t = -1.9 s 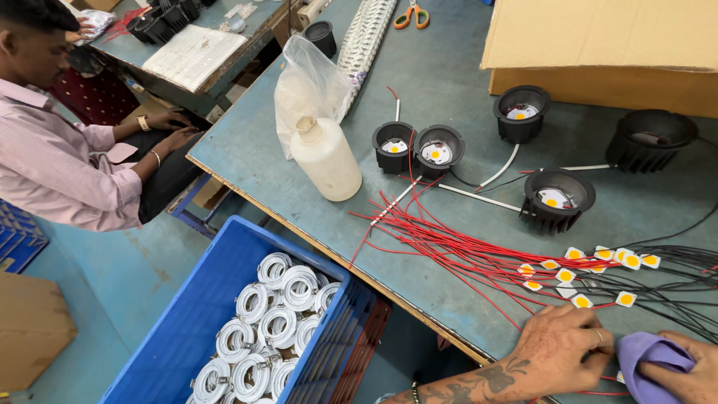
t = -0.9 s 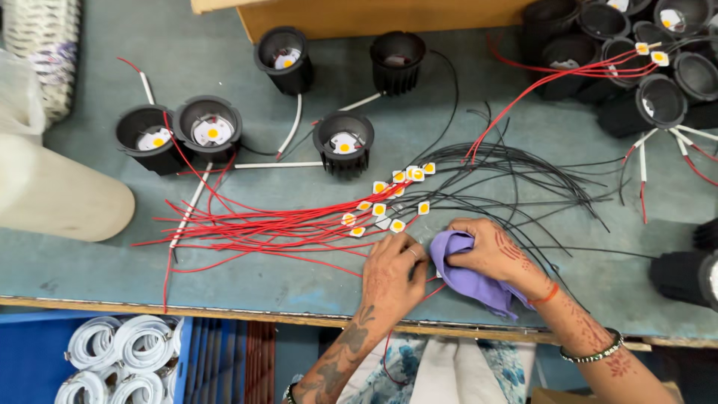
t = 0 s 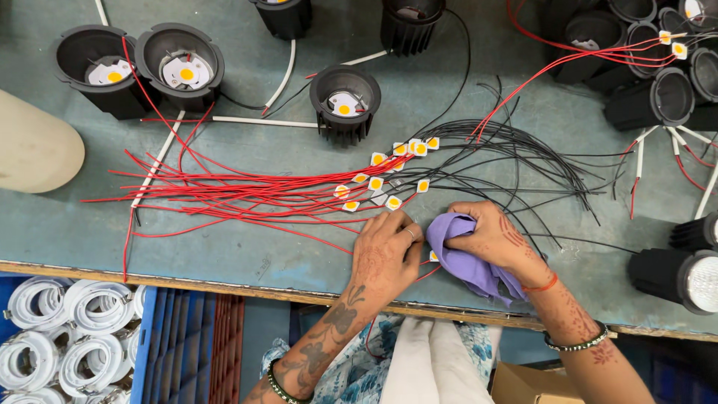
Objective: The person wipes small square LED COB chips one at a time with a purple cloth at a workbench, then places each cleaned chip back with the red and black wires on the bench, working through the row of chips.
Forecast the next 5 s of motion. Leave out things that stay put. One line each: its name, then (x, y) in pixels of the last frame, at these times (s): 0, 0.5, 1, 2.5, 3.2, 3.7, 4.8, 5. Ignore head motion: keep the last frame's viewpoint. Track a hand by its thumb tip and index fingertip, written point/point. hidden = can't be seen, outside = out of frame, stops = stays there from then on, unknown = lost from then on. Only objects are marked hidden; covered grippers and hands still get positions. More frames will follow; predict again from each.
purple cloth: (467, 256) (463, 255) (479, 240) (474, 254) (471, 254) (470, 254) (466, 254) (464, 253)
right hand: (448, 243)/(448, 230) (444, 241)/(448, 225) (463, 217)/(453, 203) (454, 241)/(456, 226) (454, 241)/(457, 227) (452, 240)/(455, 225) stops

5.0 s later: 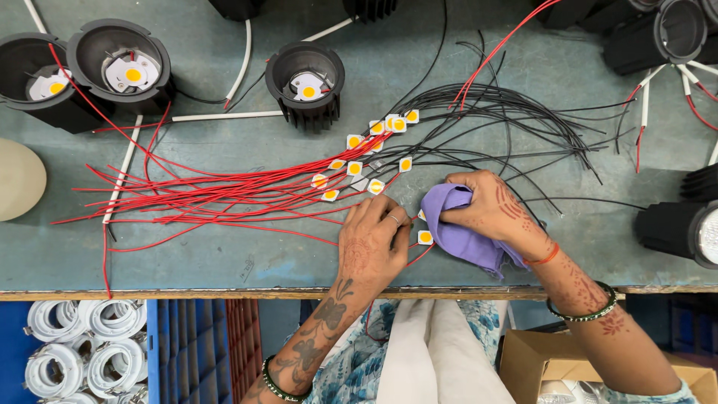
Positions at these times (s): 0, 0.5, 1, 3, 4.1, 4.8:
purple cloth: (460, 228) (486, 209) (563, 227) (509, 250) (518, 252) (541, 261)
bunch of three wired LED chips: (425, 229) (434, 225) (429, 227) outside outside outside
square LED chip with red and black wires: (376, 186) (376, 186) (376, 186) (376, 186) (376, 186) (401, 218)
square LED chip with red and black wires: (405, 164) (405, 164) (405, 164) (405, 164) (405, 164) (418, 203)
left hand: (404, 228)/(404, 223) (404, 228)/(403, 225) (411, 253)/(406, 223) outside (386, 131)/(395, 108) (402, 211)/(400, 202)
right hand: (442, 216)/(445, 197) (475, 181)/(470, 169) (584, 196)/(553, 194) (512, 225)/(512, 222) (528, 227)/(521, 218) (544, 235)/(539, 231)

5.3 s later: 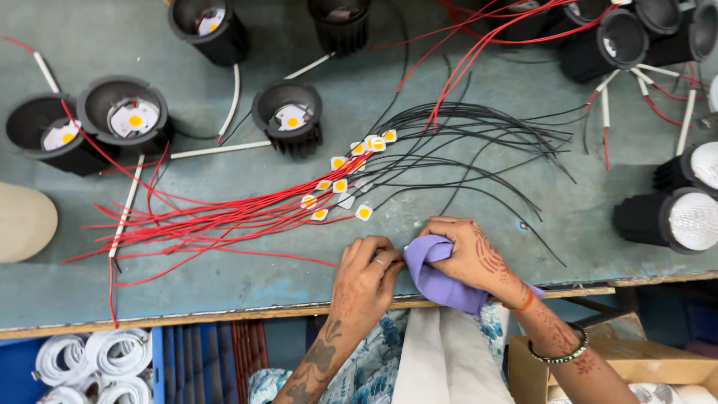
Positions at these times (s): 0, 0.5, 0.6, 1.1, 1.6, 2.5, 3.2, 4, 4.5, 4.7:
purple cloth: (441, 276) (444, 274) (443, 273) (438, 273) (435, 274) (437, 276) (472, 260) (439, 272) stops
right hand: (427, 255)/(421, 243) (426, 262)/(435, 246) (425, 262)/(436, 245) (420, 262)/(429, 244) (417, 263)/(426, 243) (419, 266)/(423, 245) (463, 242)/(450, 230) (419, 262)/(424, 244) stops

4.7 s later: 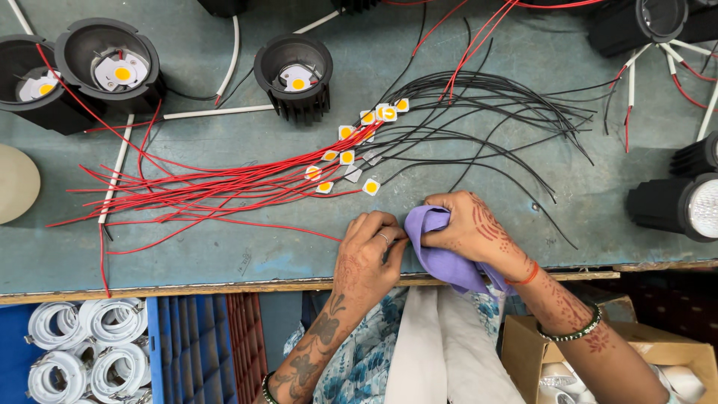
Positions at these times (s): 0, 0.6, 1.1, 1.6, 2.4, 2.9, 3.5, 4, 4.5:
purple cloth: (442, 250) (441, 249) (415, 251) (415, 250) (419, 251) (463, 226) (437, 251) (452, 250) (462, 240)
left hand: (402, 243)/(402, 236) (401, 243)/(402, 236) (389, 242)/(389, 233) (380, 242)/(383, 233) (388, 244)/(389, 235) (401, 240)/(401, 235) (400, 243)/(400, 236) (407, 243)/(403, 237) (408, 241)/(407, 239)
right hand: (420, 239)/(428, 221) (419, 238)/(428, 221) (403, 239)/(416, 223) (400, 238)/(414, 223) (403, 240)/(411, 217) (448, 198)/(442, 183) (424, 234)/(423, 216) (431, 237)/(429, 204) (437, 231)/(435, 210)

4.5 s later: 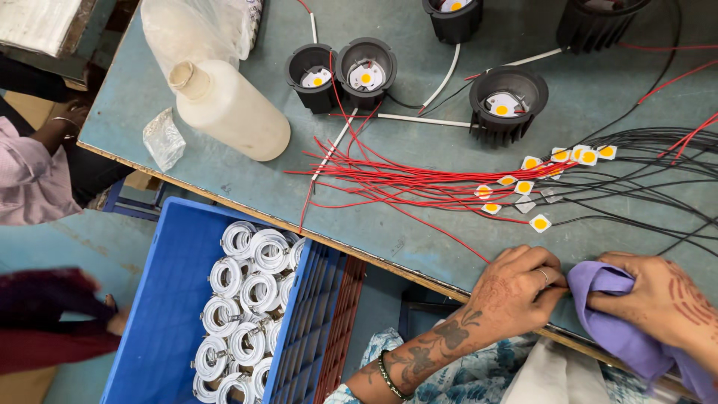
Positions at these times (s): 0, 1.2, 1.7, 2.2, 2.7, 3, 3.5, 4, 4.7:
purple cloth: (623, 323) (636, 379) (579, 380) (629, 377) (649, 389) (631, 346) (584, 333) (591, 337) (636, 355)
left hand: (558, 294)/(557, 291) (625, 393)/(615, 339) (558, 326)/(560, 339) (574, 355)/(589, 341) (585, 402)/(615, 384) (537, 297)/(556, 286) (539, 307)/(562, 290) (550, 320)/(566, 295) (547, 317)/(568, 295)
right hand: (591, 300)/(594, 276) (645, 378)/(634, 345) (634, 379)/(639, 346) outside/(633, 367) (647, 359)/(666, 353) (637, 361)/(649, 328) (602, 339)/(589, 312) (603, 341)/(600, 306) (663, 347)/(660, 326)

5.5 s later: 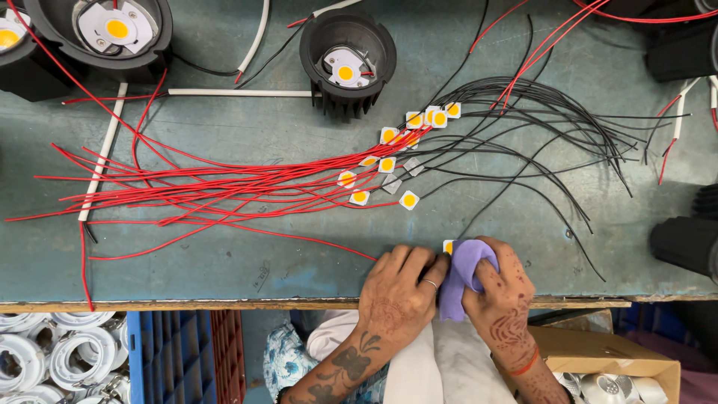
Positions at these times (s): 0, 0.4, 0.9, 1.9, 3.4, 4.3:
purple cloth: (464, 276) (444, 263) (444, 258) (530, 315) (480, 252) (470, 251)
square LED chip with red and black wires: (449, 247) (429, 245) (438, 238) (443, 239) (440, 241) hidden
left hand: (429, 286)/(443, 259) (418, 269)/(436, 246) (468, 258)/(483, 246) (501, 359)/(531, 350) (417, 270)/(433, 251) (415, 265)/(431, 250)
right hand: (473, 280)/(469, 254) (446, 290)/(452, 258) (456, 284)/(449, 275) (530, 300)/(527, 293) (459, 243)/(463, 227) (449, 240)/(458, 222)

